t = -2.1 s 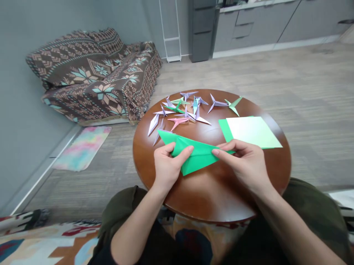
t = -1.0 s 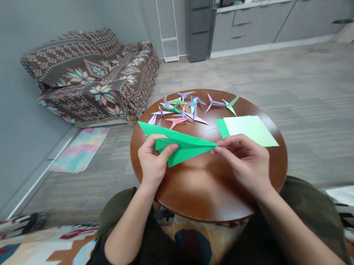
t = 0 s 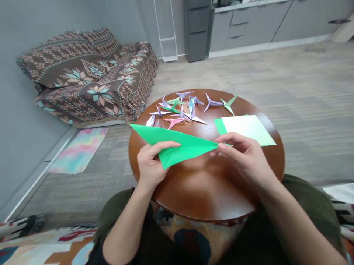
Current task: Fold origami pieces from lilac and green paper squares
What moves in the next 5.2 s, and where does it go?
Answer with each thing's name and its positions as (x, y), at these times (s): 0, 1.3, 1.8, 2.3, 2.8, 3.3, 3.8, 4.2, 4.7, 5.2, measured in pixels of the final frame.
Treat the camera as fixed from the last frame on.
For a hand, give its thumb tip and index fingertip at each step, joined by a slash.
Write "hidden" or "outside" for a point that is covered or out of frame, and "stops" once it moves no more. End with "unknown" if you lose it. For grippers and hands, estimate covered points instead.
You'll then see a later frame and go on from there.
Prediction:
green origami paper: (173, 144) (171, 143) (172, 144) (175, 147) (197, 152) (194, 165) (196, 167) (192, 168) stops
left hand: (180, 150)/(179, 147) (174, 147)/(173, 145) (176, 146)/(171, 147) (180, 146)/(168, 159) (189, 150)/(175, 138) (197, 160)/(196, 164) (196, 165)/(197, 163) stops
right hand: (217, 145)/(216, 144) (218, 149)/(216, 153) (211, 156)/(217, 159) (208, 153)/(217, 156) (209, 148)/(211, 150) (199, 160)/(203, 160) (201, 162)/(203, 159) (204, 158)/(206, 157) (210, 151)/(211, 153) (210, 152)/(210, 152)

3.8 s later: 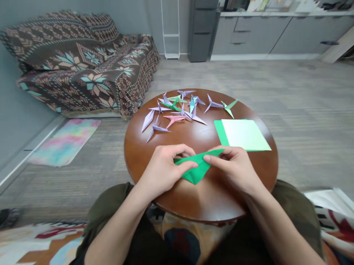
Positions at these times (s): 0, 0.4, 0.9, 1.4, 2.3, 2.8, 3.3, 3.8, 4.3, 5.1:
green origami paper: (195, 166) (192, 167) (192, 169) (192, 168) (209, 185) (209, 187) (208, 190) (207, 192) (208, 194) (209, 196)
left hand: (196, 164)/(197, 162) (196, 164)/(196, 165) (196, 165)/(196, 167) (196, 163)/(196, 165) (211, 176)/(203, 185) (209, 158)/(201, 163) (210, 161)/(202, 166) (205, 155)/(199, 156) (200, 150)/(196, 156) (195, 146)/(190, 151)
right hand: (201, 161)/(204, 158) (205, 158)/(207, 156) (212, 151)/(212, 153) (211, 152)/(211, 152) (204, 154)/(210, 158) (199, 174)/(205, 178) (200, 176)/(207, 182) (200, 174)/(207, 182) (201, 176)/(211, 186) (201, 179)/(209, 187)

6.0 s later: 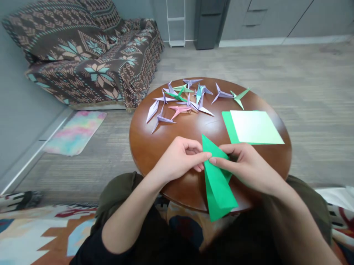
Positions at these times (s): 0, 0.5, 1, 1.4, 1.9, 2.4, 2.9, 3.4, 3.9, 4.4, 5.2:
green origami paper: (218, 179) (220, 178) (219, 179) (219, 176) (217, 164) (208, 159) (212, 173) (213, 183) (207, 181) (213, 185) (217, 193)
left hand: (219, 158)/(207, 162) (219, 159)/(208, 164) (224, 162)/(213, 162) (219, 155)/(208, 158) (219, 162)/(215, 160) (214, 153)/(213, 148) (218, 165)/(210, 157) (222, 155)/(212, 153) (217, 150)/(206, 149) (212, 166)/(208, 166) (194, 164)/(195, 165)
right hand: (207, 163)/(209, 169) (210, 164)/(214, 169) (210, 165)/(213, 170) (209, 160)/(212, 166) (213, 151)/(216, 155) (212, 152)/(211, 152) (215, 149)/(219, 153) (207, 161)/(218, 166) (207, 164)/(214, 169) (212, 167)/(216, 173) (212, 178)/(221, 183)

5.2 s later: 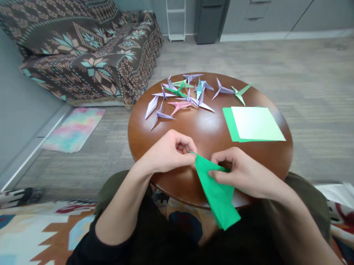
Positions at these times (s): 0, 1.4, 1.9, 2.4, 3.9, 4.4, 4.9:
green origami paper: (217, 190) (216, 188) (215, 185) (215, 185) (214, 156) (220, 142) (220, 146)
left hand: (194, 161)/(195, 162) (195, 151)/(193, 152) (196, 146)/(194, 148) (210, 159)/(203, 162) (215, 152)/(201, 159) (206, 140)/(188, 143) (216, 151)/(215, 137)
right hand: (212, 175)/(221, 180) (212, 172)/(221, 176) (212, 170)/(219, 175) (208, 161)/(209, 165) (216, 148)/(219, 156) (237, 137)/(240, 142) (234, 136)/(232, 136)

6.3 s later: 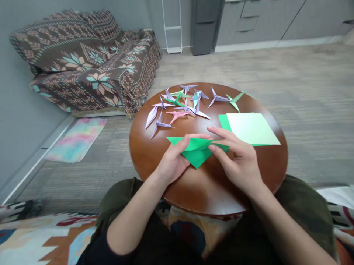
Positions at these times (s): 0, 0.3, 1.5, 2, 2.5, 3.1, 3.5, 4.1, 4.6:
green origami paper: (197, 149) (200, 147) (205, 145) (203, 148) (207, 156) (210, 155) (214, 161) (214, 164) (210, 195)
left hand: (195, 137)/(209, 139) (198, 141)/(199, 131) (192, 133)/(202, 131) (199, 140)/(195, 135) (196, 138)/(191, 138) (196, 142)/(194, 136) (203, 144)/(201, 145) (203, 143)/(202, 145) (217, 158)/(218, 163)
right hand: (210, 146)/(205, 146) (212, 151)/(202, 147) (212, 145)/(213, 149) (216, 143)/(233, 119) (217, 153)/(220, 161) (222, 152)/(227, 163) (214, 157)/(215, 165) (212, 160)/(215, 169) (212, 149)/(215, 154)

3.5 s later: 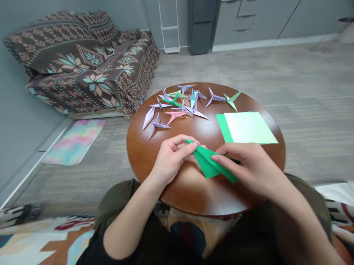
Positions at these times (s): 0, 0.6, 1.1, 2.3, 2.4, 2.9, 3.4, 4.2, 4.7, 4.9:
green origami paper: (211, 162) (211, 165) (207, 196) (224, 197) (224, 200) (199, 165) (205, 155) (212, 158) stops
left hand: (200, 145)/(198, 145) (200, 144)/(199, 146) (214, 159)/(215, 163) (222, 171)/(219, 165) (220, 167)/(217, 163) (201, 144)/(193, 144) (204, 149)/(197, 144) (194, 139)/(192, 140) (191, 138)/(189, 142) (191, 138)/(189, 142)
right hand: (212, 158)/(213, 165) (209, 161)/(213, 170) (209, 150)/(212, 154) (209, 151)/(208, 155) (207, 150)/(208, 151) (205, 169)/(208, 168) (211, 156)/(212, 158) (215, 152)/(219, 157) (216, 154)/(222, 161) (216, 154)/(222, 161)

